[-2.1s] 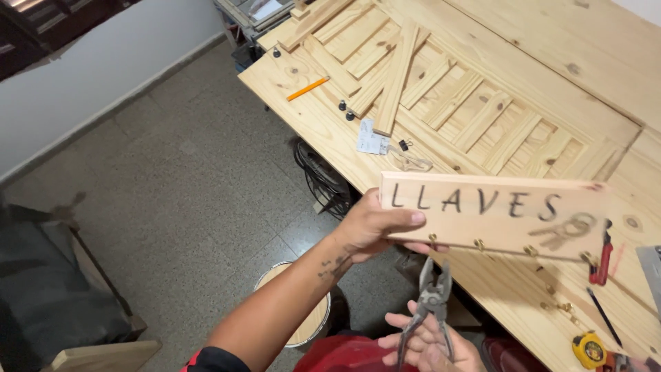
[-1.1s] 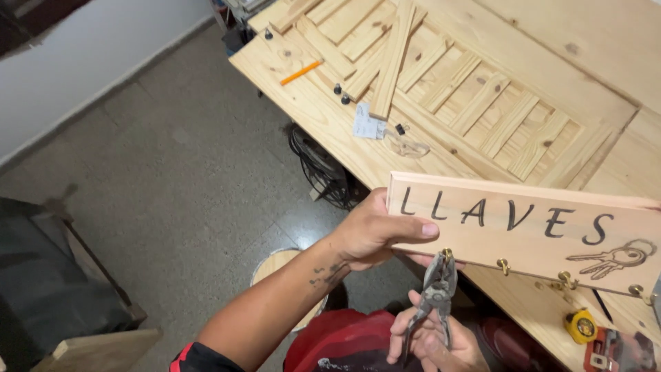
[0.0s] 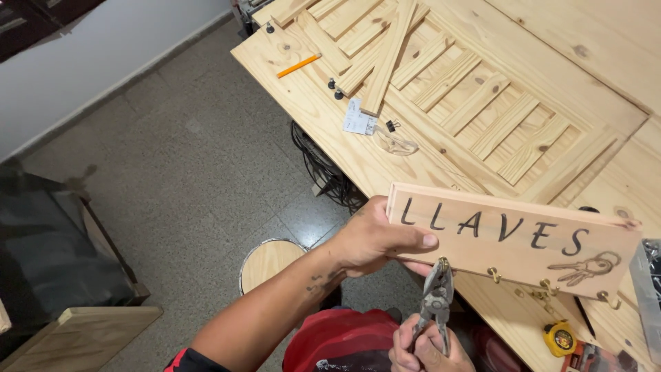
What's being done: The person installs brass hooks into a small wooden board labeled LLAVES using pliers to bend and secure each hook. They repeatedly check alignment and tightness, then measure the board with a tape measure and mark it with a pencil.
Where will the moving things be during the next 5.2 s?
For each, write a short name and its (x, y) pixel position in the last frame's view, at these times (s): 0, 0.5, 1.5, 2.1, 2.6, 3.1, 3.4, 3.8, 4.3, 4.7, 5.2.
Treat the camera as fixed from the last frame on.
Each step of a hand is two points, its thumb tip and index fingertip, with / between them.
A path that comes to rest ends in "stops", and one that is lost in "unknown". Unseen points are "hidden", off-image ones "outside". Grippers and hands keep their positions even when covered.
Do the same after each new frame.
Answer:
wooden board labeled LLAVES: (510, 243) (469, 197) (407, 215) (420, 208) (451, 219) (440, 229) (432, 223) (415, 197) (390, 178) (387, 174) (385, 190)
gray metal pliers: (435, 306) (429, 297) (469, 264) stops
left hand: (434, 246)/(445, 224) (405, 209)/(420, 188) (391, 243)/(389, 229) (403, 238)/(403, 230) (400, 221)/(401, 211) (387, 215)/(388, 204) (383, 205)/(384, 192) (373, 176)/(376, 164) (362, 157)/(363, 146) (369, 150)/(367, 156) (356, 185)/(362, 188)
right hand: (420, 340)/(404, 344) (421, 339)/(392, 321) (470, 279)/(479, 265) (471, 280)/(478, 266) (499, 254)/(485, 257) (499, 249)/(483, 235) (486, 252)/(472, 236) (453, 236)/(452, 220) (424, 213)/(429, 206) (423, 208)/(425, 202) (451, 204)/(448, 195)

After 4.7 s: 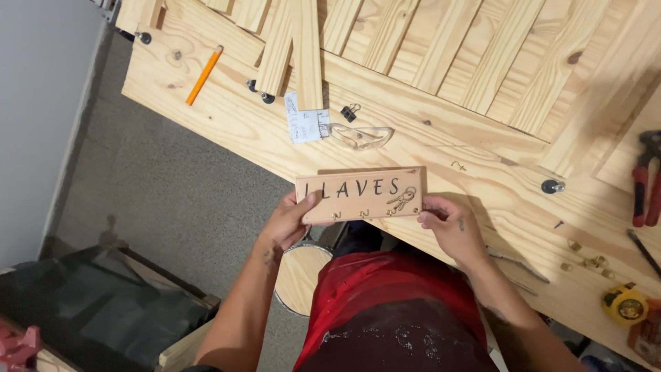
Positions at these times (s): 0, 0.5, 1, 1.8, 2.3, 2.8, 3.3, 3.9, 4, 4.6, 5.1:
wooden board labeled LLAVES: (359, 195) (360, 234) (362, 254) (305, 299) (256, 371) outside outside outside outside outside outside
small brass hook: (458, 164) (458, 164) (459, 164) (397, 320) outside outside outside hidden hidden hidden outside
left hand: (322, 190)/(325, 190) (323, 247)/(334, 240) (318, 301)/(337, 272) (263, 331)/(294, 296) outside outside outside outside outside outside outside
right hand: (418, 213)/(419, 199) (452, 196)/(447, 180) (469, 171)/(466, 164) (400, 328)/(397, 320) outside outside outside outside outside outside outside

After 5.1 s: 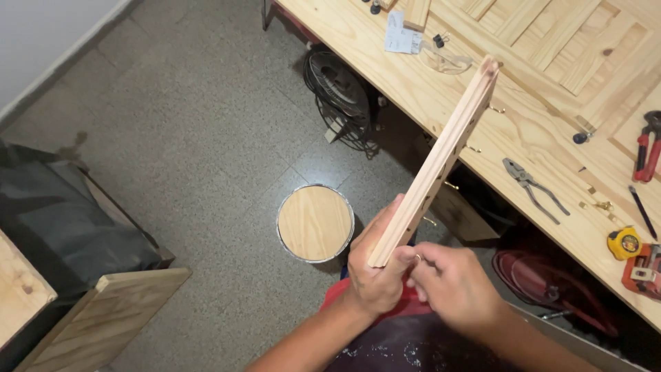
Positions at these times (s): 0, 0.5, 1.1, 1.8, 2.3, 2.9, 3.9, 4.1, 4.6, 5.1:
wooden board labeled LLAVES: (439, 163) (434, 161) (434, 160) (439, 152) (426, 146) (427, 146) (434, 149) (447, 145) (437, 170) (438, 145)
small brass hook: (418, 257) hidden hidden hidden hidden hidden (410, 241) (414, 242) (424, 244) (441, 216)
left hand: (409, 253)/(395, 200) (407, 248)/(393, 197) (412, 241)/(393, 194) (416, 239)/(400, 188) (399, 238)/(381, 189) (402, 249)/(379, 195) (409, 229)/(383, 178) (428, 238)/(398, 180) (405, 193)/(413, 189) (435, 213)/(403, 172)
right hand: (409, 260)/(416, 286) (409, 258)/(413, 290) (417, 258)/(418, 281) (406, 244)/(399, 267) (402, 250)/(415, 269) (402, 243)/(402, 270) (418, 246)/(432, 261) (421, 241)/(416, 264) (430, 253)/(429, 233) (434, 229)/(430, 250)

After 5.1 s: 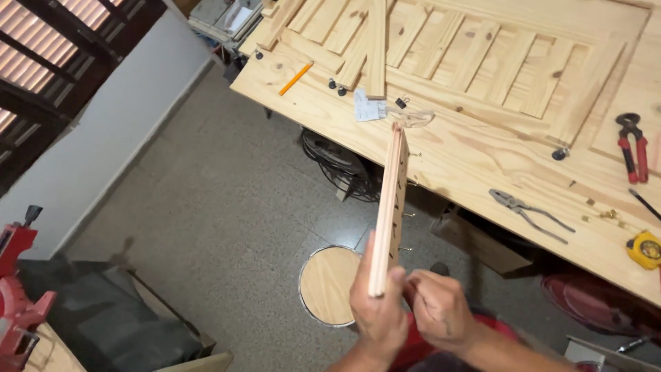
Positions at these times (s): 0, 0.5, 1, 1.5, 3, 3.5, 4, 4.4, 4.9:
wooden board labeled LLAVES: (390, 209) (430, 174) (441, 171) (410, 176) (332, 196) (324, 199) (317, 197) (284, 190) (262, 191)
gray metal pliers: (525, 211) (525, 211) (525, 211) (525, 211) (525, 211) (525, 211) (467, 220) (397, 232) (383, 245)
small brass hook: (410, 271) (420, 243) (442, 216) (427, 225) (349, 257) (337, 256) (334, 254) (328, 256) hidden
left hand: (399, 269)/(370, 236) (387, 198)/(406, 193) (416, 167)/(430, 171) (388, 174)/(403, 179) (305, 232)/(310, 215) (319, 233)/(299, 215) (315, 234)/(292, 212) (315, 244)/(276, 212) (304, 266)/(264, 232)
right hand: (413, 282)/(415, 303) (433, 265)/(432, 252) (455, 216)/(447, 211) (433, 224)/(428, 216) unknown

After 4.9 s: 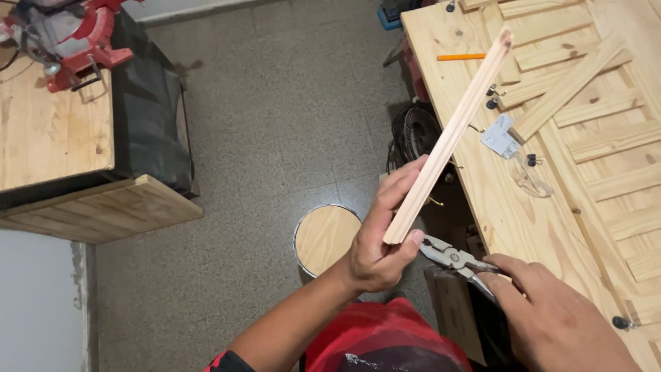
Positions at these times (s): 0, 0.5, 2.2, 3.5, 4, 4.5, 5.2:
wooden board labeled LLAVES: (450, 139) (549, 181) (533, 165) (640, 237) (628, 247) (572, 201) (576, 194)
gray metal pliers: (466, 266) (473, 308) (517, 313) hidden hidden (491, 314) (507, 290)
left hand: (419, 230)/(416, 174) (426, 290)/(456, 234) (464, 277)/(487, 275) (512, 263)/(544, 271) (516, 274)/(541, 278) (471, 222)/(505, 188) (475, 212)/(498, 167)
right hand: (515, 315)/(474, 269) (482, 354)/(472, 368) (506, 342)/(490, 346) unknown

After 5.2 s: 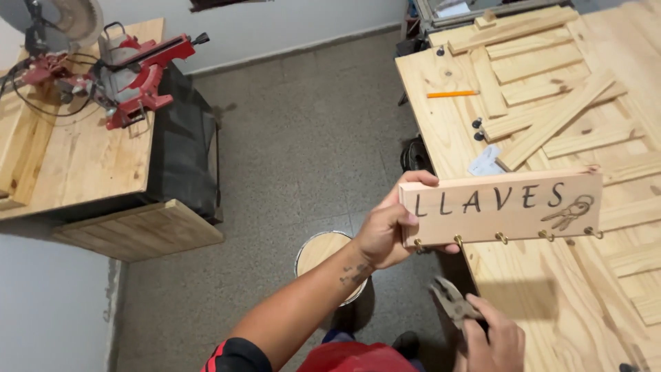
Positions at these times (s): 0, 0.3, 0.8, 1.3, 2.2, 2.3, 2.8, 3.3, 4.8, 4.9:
wooden board labeled LLAVES: (502, 210) (511, 207) (510, 219) (517, 220) (501, 230) (500, 230) (497, 232) (489, 240) (461, 207) (456, 207)
gray metal pliers: (458, 308) (440, 301) (436, 308) (437, 308) (428, 309) (428, 312) (428, 312) (425, 314) (407, 316) (450, 320)
small brass hook: (418, 246) (414, 245) (416, 254) (427, 258) (423, 267) (423, 268) (423, 271) (422, 276) (381, 226) (379, 226)
left hand: (415, 227)/(434, 186) (415, 222)/(433, 182) (431, 211)/(438, 189) (441, 235)/(462, 196) (437, 252)/(463, 213) (436, 251)/(461, 212) (437, 254)/(462, 216) (433, 259)/(462, 224) (397, 188)/(416, 180) (393, 186)/(409, 184)
right hand: (471, 320)/(466, 299) (438, 348)/(419, 328) (439, 356)/(428, 352) (445, 365)/(437, 358) (427, 369)/(426, 361) (428, 369)/(425, 364) (427, 359)/(413, 328) (416, 365)/(404, 365) (404, 354)/(401, 323) (426, 352)/(421, 325)

